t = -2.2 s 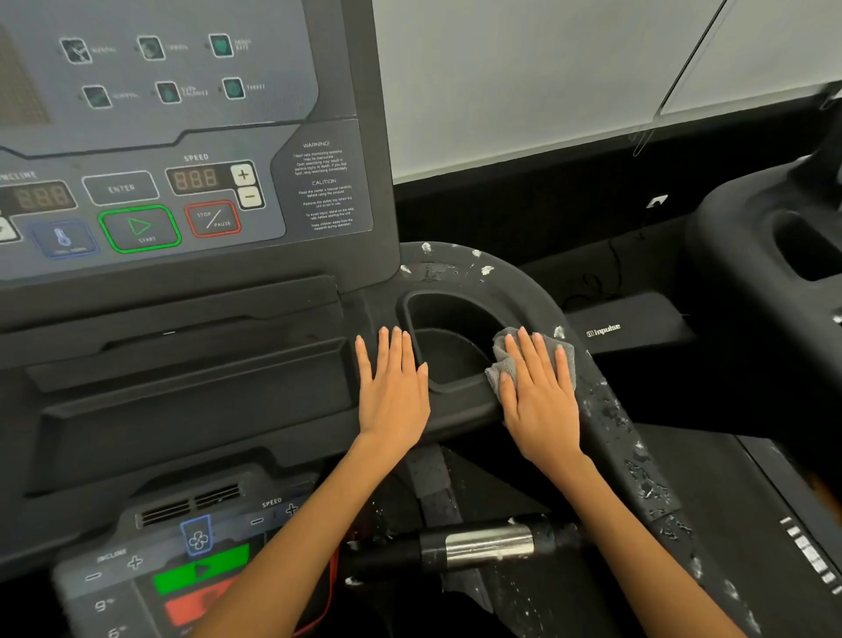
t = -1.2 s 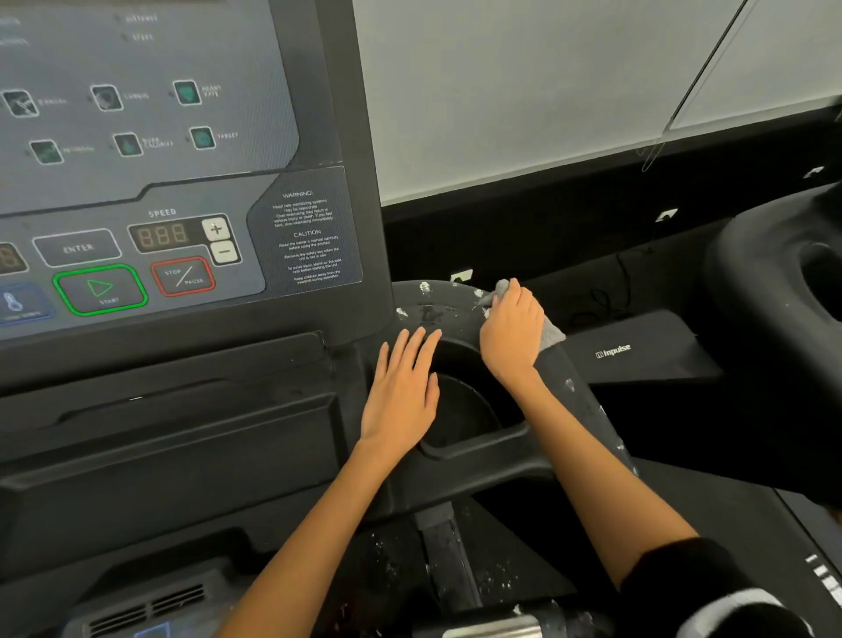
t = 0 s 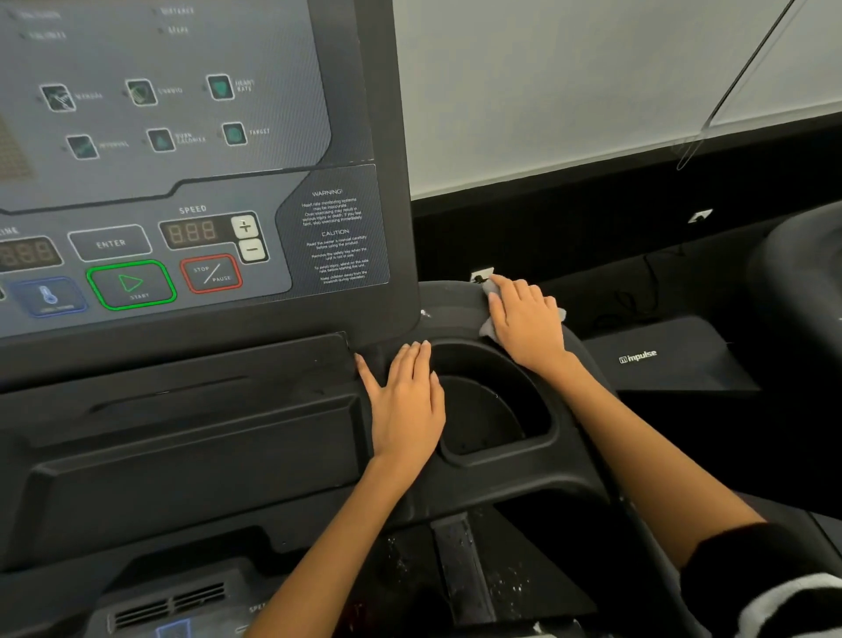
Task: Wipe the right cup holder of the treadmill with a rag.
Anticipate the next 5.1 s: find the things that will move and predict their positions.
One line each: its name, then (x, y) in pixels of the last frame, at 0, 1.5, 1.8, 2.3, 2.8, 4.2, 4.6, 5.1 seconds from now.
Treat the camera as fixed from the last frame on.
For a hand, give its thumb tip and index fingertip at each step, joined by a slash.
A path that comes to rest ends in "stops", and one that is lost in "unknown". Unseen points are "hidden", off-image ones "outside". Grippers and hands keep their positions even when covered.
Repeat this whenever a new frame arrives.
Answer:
gray cleaning rag: (516, 316) (453, 319) (453, 314) (465, 314) (450, 310) (536, 343) (560, 369) (564, 368)
left hand: (431, 375)/(423, 344) (453, 342)/(435, 307) (486, 318)/(473, 282) (505, 323)/(506, 294) (488, 307)/(483, 281) (578, 367)/(578, 345) (596, 401)/(607, 374) (609, 393)/(608, 371)
right hand: (496, 295)/(499, 278) (461, 296)/(443, 293) (515, 323)/(519, 301) (540, 326)/(536, 308) (541, 326)/(535, 308) (586, 385)/(599, 358) (605, 423)/(618, 393) (619, 431)/(636, 408)

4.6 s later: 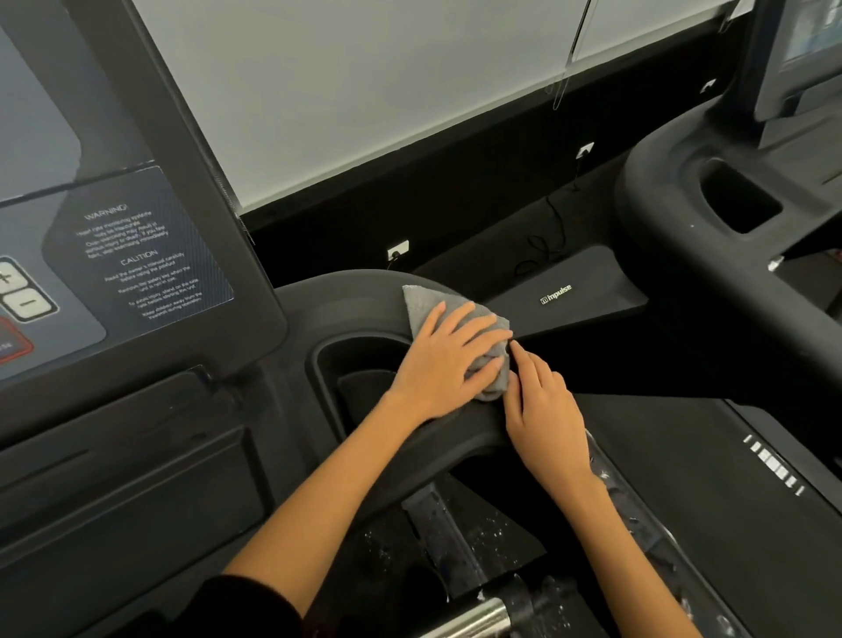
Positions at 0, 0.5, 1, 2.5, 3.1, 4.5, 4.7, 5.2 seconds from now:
gray cleaning rag: (458, 337) (461, 335) (462, 329) (502, 369) (522, 396) (510, 417) (481, 441) (511, 416)
left hand: (495, 360)/(502, 330) (505, 350)/(504, 327) (499, 339)/(499, 322) (543, 377)/(528, 368) (456, 355)/(462, 327) (410, 404)/(416, 378) (410, 403)/(418, 378) (428, 416)/(430, 383)
right hand: (509, 378)/(516, 346) (521, 384)/(534, 356) (534, 416)/(552, 381) (508, 451)/(560, 378) (498, 391)/(510, 355) (470, 422)/(474, 391) (442, 457)/(435, 416) (513, 452)/(509, 392)

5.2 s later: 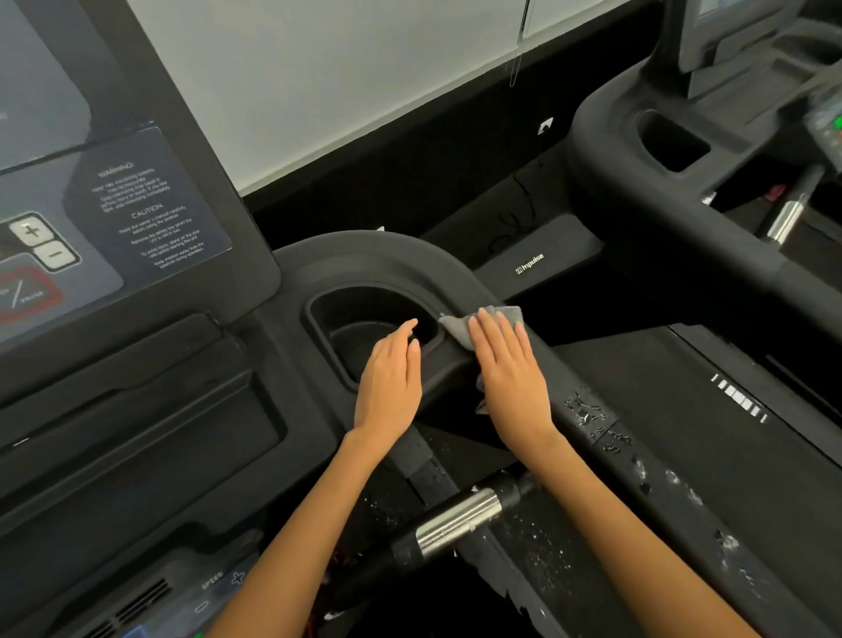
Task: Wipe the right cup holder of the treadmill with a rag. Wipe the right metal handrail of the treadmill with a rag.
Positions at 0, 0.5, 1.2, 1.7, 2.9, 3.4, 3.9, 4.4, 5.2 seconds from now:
gray cleaning rag: (487, 342) (500, 321) (566, 397) (543, 375) (523, 472) (514, 473) (498, 477) (486, 495) (482, 491)
left hand: (413, 343)/(413, 318) (469, 340)/(471, 309) (472, 347)/(473, 312) (478, 354)/(478, 315) (438, 493)/(435, 485) (432, 503)/(421, 528) (428, 503)/(423, 534) (426, 515)/(419, 533) (424, 515)/(419, 538)
right hand: (492, 374)/(482, 321) (485, 320)/(508, 333) (558, 390)/(588, 376) (516, 392)/(543, 349) (507, 485)/(502, 458) (498, 465)/(498, 482) (472, 455)/(476, 494) (475, 526)/(461, 486) (453, 489)/(456, 507)

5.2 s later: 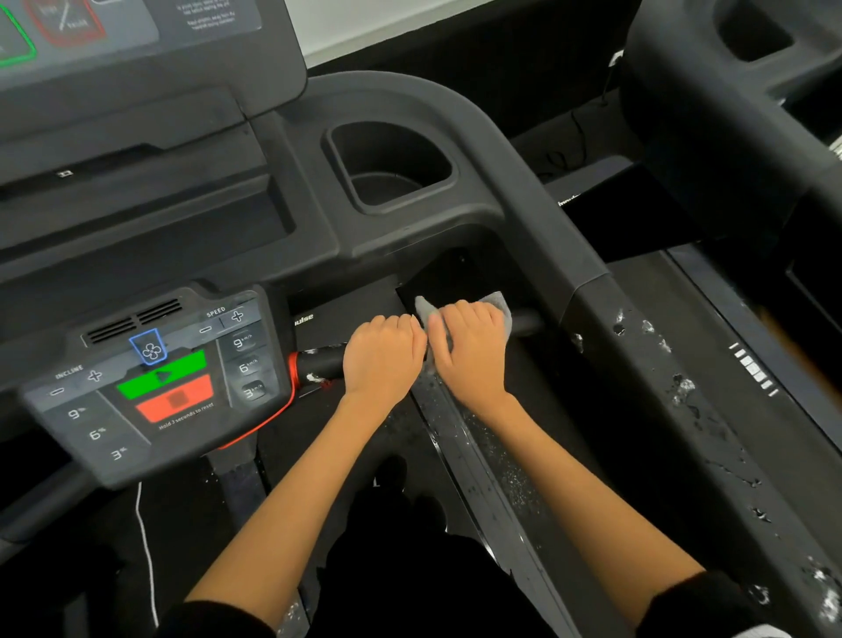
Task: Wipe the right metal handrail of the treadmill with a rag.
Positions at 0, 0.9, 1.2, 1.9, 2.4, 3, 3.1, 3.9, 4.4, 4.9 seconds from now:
gray cleaning rag: (464, 318) (477, 322) (415, 319) (436, 337) (350, 365) (356, 363) (359, 360) (390, 351) (338, 355) (341, 357)
left hand: (408, 331)/(400, 350) (413, 296)/(411, 272) (423, 295)/(421, 258) (493, 336)/(481, 306) (398, 353)/(379, 322) (382, 316)/(361, 346) (377, 307)/(359, 339) (440, 324)/(424, 320) (376, 373)/(378, 335) (384, 335)/(369, 326)
right hand: (438, 309)/(438, 331) (472, 295)/(461, 325) (402, 328)/(400, 334) (507, 293)/(496, 280) (499, 299)/(490, 287) (490, 301)/(483, 292) (490, 301)/(482, 294) stops

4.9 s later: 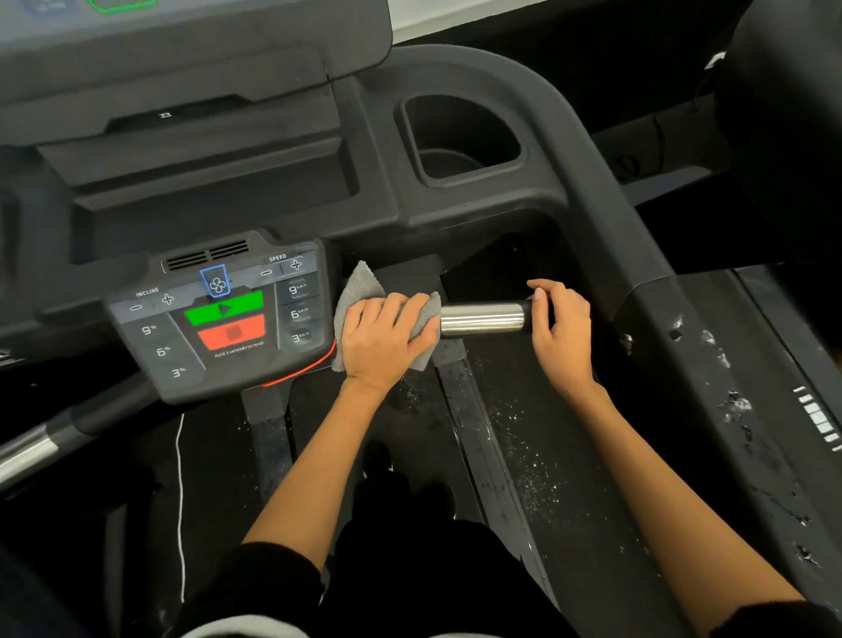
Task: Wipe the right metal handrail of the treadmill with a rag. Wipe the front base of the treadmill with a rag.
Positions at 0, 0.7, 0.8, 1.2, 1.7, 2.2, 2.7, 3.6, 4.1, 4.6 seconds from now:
gray cleaning rag: (384, 321) (446, 323) (459, 324) (525, 314) (454, 315) (528, 316) (530, 310) (518, 305) (789, 426) (730, 431)
left hand: (428, 306)/(415, 295) (486, 287)/(466, 318) (518, 292)/(497, 315) (468, 290)/(490, 264) (386, 257)/(393, 238) (424, 289)/(420, 286) (417, 290)/(404, 328) (467, 294)/(454, 307) (630, 281)/(649, 266) (656, 272)/(676, 264)
right hand: (538, 294)/(529, 285) (544, 281)/(531, 272) (553, 278)/(539, 269) (484, 303)/(506, 273) (400, 315)/(402, 300) (506, 328)/(508, 290) (513, 301)/(503, 305) (519, 301)/(497, 310) outside/(801, 443) (734, 389)/(759, 390)

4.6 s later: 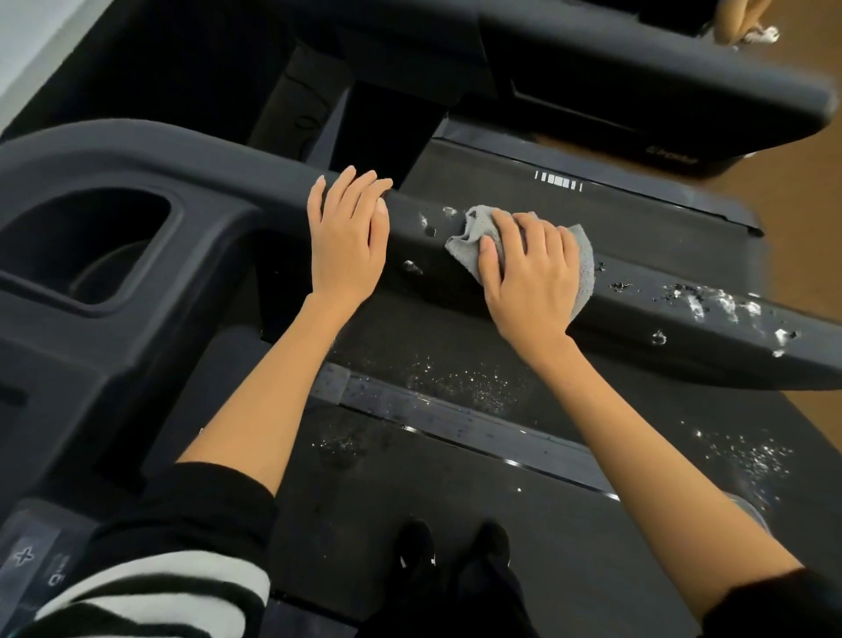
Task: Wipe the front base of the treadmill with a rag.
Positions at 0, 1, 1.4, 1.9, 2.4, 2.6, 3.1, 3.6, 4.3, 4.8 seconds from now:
gray cleaning rag: (521, 258) (446, 233) (435, 239) (469, 249) (461, 238) (426, 233) (472, 266) (439, 248) (483, 238) (447, 228)
left hand: (373, 200)/(380, 181) (364, 198)/(374, 177) (352, 194)/(370, 173) (353, 192)/(372, 174) (352, 192)/(373, 173) (346, 188)/(367, 173) (340, 179)/(360, 164) (349, 184)/(371, 174) (363, 200)/(372, 174) (364, 200)/(374, 167)
right hand: (495, 231)/(508, 215) (408, 195)/(413, 206) (402, 242)/(388, 210) (465, 274)/(428, 241) (416, 228)/(425, 195) (375, 236)/(382, 189) (483, 291)/(425, 272) (409, 261)/(373, 217) (473, 213)/(489, 230) (402, 208)/(418, 191)

